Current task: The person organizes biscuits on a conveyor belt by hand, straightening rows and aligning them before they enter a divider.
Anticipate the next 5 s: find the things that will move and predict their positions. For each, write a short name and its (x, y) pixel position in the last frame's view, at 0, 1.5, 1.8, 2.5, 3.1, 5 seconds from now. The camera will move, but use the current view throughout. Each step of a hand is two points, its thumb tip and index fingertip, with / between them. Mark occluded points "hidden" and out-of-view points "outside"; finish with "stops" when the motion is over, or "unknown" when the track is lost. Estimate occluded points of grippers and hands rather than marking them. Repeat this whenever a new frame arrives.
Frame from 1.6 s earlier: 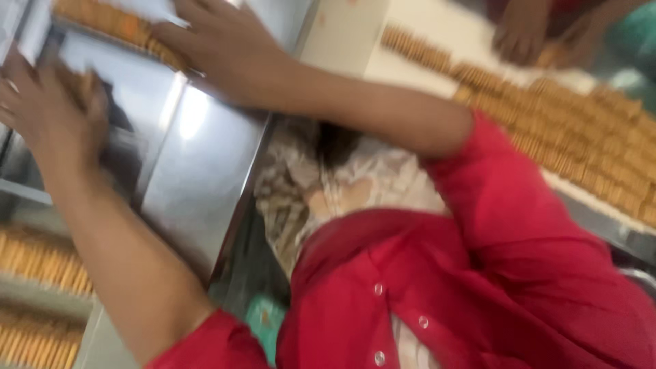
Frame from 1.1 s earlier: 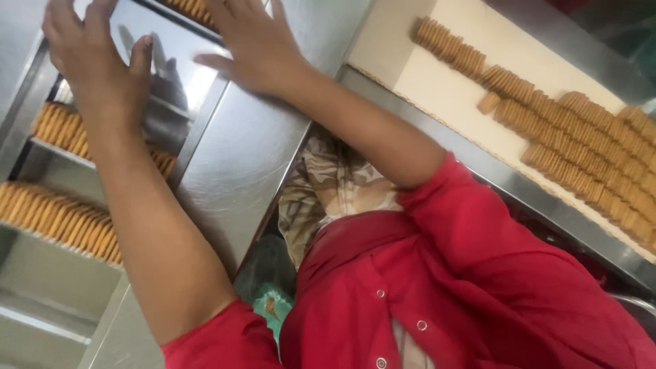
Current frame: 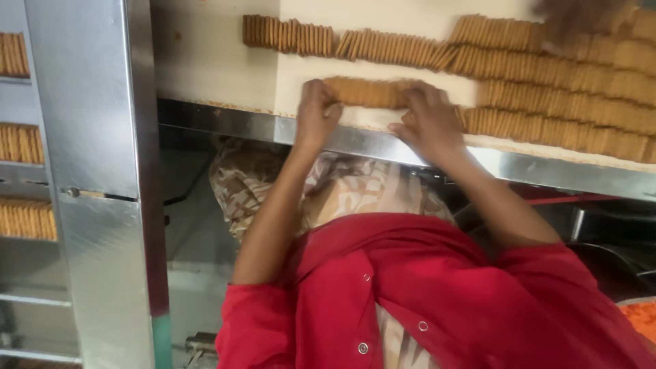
stack of biscuits: (507, 124) (507, 124) (507, 124) (412, 139) (400, 136) hidden
right hand: (392, 127)/(410, 87) (100, 122)/(85, 81) (323, 182)/(310, 155) (447, 167)/(462, 145) (394, 170)/(408, 133) (528, 182)/(588, 162)

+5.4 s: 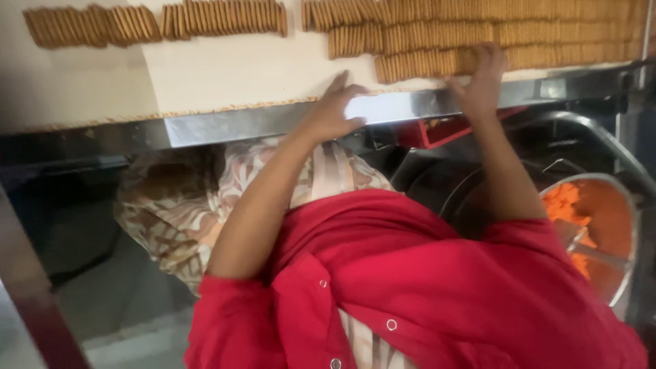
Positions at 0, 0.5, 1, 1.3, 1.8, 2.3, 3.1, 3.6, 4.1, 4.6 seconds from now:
stack of biscuits: (422, 66) (400, 67) (309, 87) (314, 88) (315, 72) (127, 126) outside outside hidden hidden
stack of biscuits: hidden hidden (396, 42) (396, 42) (396, 42) (396, 42) (396, 42) (396, 42) (396, 42) (348, 111)
left hand: (361, 127)/(364, 96) (369, 119)/(370, 94) (283, 104)/(277, 76) (301, 111)/(290, 69) (267, 90)/(263, 73) outside outside outside (272, 197)/(256, 162) (315, 124)/(306, 106)
right hand: (447, 79)/(474, 51) (417, 83)/(438, 48) (342, 108)/(343, 75) (333, 111)/(339, 75) (332, 92)/(333, 73) (139, 168)/(89, 132) outside (83, 261)/(23, 226) (353, 167)/(354, 115) (374, 135)/(377, 105)

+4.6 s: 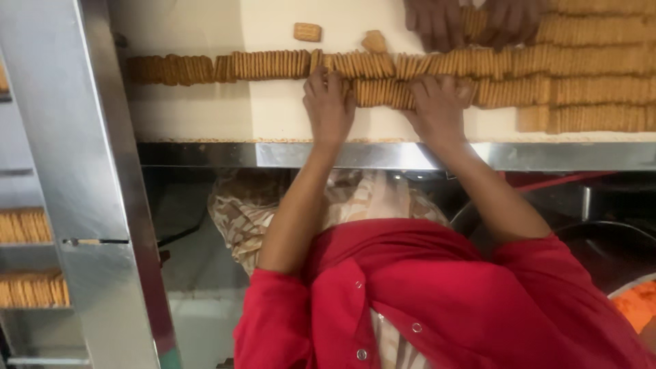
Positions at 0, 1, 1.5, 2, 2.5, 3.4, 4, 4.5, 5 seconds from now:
stack of biscuits: (383, 93) (355, 80) outside outside hidden hidden hidden hidden hidden
stack of biscuits: hidden hidden hidden hidden (363, 121) (340, 130) (373, 120) (209, 75) outside
left hand: (344, 96)/(337, 77) (218, 99)/(209, 67) outside (3, 148)/outside (258, 150)/(251, 131) (341, 144)/(330, 116) (342, 133)/(340, 110) (12, 110)/outside outside
right hand: (399, 114)/(406, 84) (337, 105)/(336, 72) (3, 150)/outside (172, 196)/(143, 149) (374, 158)/(389, 120) (344, 154)/(351, 123) (372, 134)/(381, 109) (216, 102)/(203, 62) outside

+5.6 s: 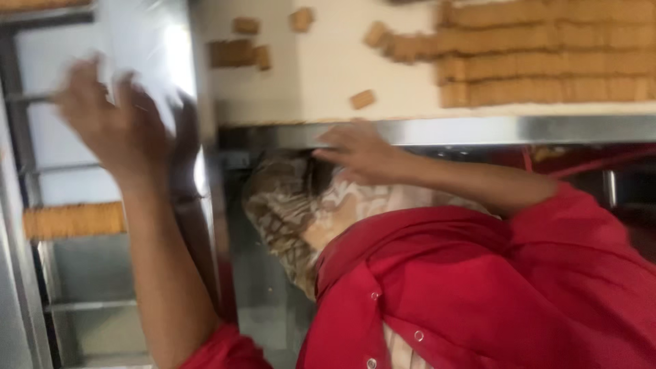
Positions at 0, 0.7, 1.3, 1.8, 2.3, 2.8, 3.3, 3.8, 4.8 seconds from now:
stack of biscuits: (487, 93) (487, 93) (488, 111) (426, 118) (424, 117) (305, 70) hidden hidden hidden
stack of biscuits: hidden hidden hidden (452, 89) (452, 89) (452, 89) (452, 89) (452, 89) (394, 98)
left hand: (140, 95)/(138, 74) (395, 119)/(391, 110) (413, 142)/(419, 113) (390, 143)/(386, 107) (410, 138)/(409, 109) (196, 2)/outside unknown
right hand: (342, 179)/(320, 152) (482, 133)/(503, 100) (496, 125)/(500, 105) (426, 149)/(430, 106) (416, 136)/(424, 107) (322, 79)/(326, 29) outside (367, 143)/(376, 85) (433, 105)/(424, 83)

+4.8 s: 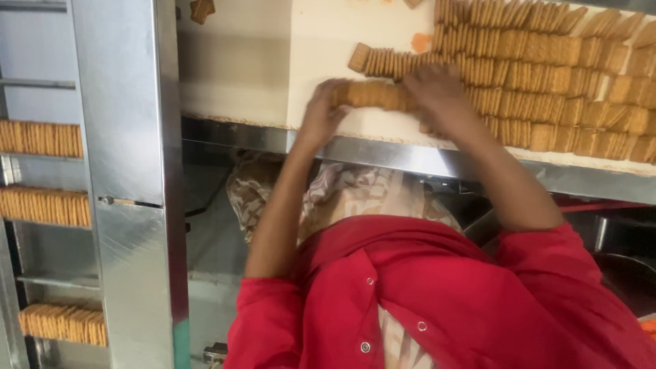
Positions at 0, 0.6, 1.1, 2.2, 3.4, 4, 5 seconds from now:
stack of biscuits: (373, 96) (363, 86) (56, 56) hidden hidden hidden hidden
stack of biscuits: hidden hidden hidden (379, 121) (372, 118) outside hidden
left hand: (345, 110)/(341, 81) (343, 90)/(348, 66) outside (310, 156)/(310, 119) (277, 97)/(291, 74) outside (285, 131)/(259, 98)
right hand: (410, 111)/(404, 86) (356, 102)/(366, 83) (92, 74)/(43, 25) (410, 156)/(418, 113) (366, 133)/(375, 101) (6, 109)/outside (368, 154)/(381, 116)

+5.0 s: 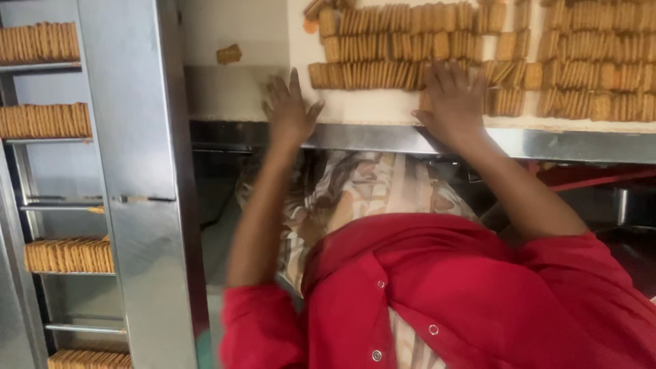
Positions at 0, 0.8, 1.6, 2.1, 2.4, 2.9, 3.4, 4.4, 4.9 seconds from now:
stack of biscuits: (369, 75) (368, 106) (259, 90) outside (15, 131) hidden hidden hidden hidden
stack of biscuits: hidden hidden hidden hidden hidden (391, 121) (367, 118) (368, 125) (369, 126)
left hand: (319, 102)/(292, 68) (343, 123)/(334, 94) (110, 103)/(85, 79) outside outside (296, 122)/(277, 97) (360, 126)/(345, 113) (363, 143)/(360, 112) (362, 143)/(356, 111)
right hand: (412, 113)/(424, 67) (404, 118)/(397, 88) (271, 111)/(261, 63) (50, 154)/(33, 105) (189, 210)/(149, 164) (410, 158)/(420, 111) (373, 138)/(380, 103) (374, 146)/(377, 110) (375, 144)/(379, 113)

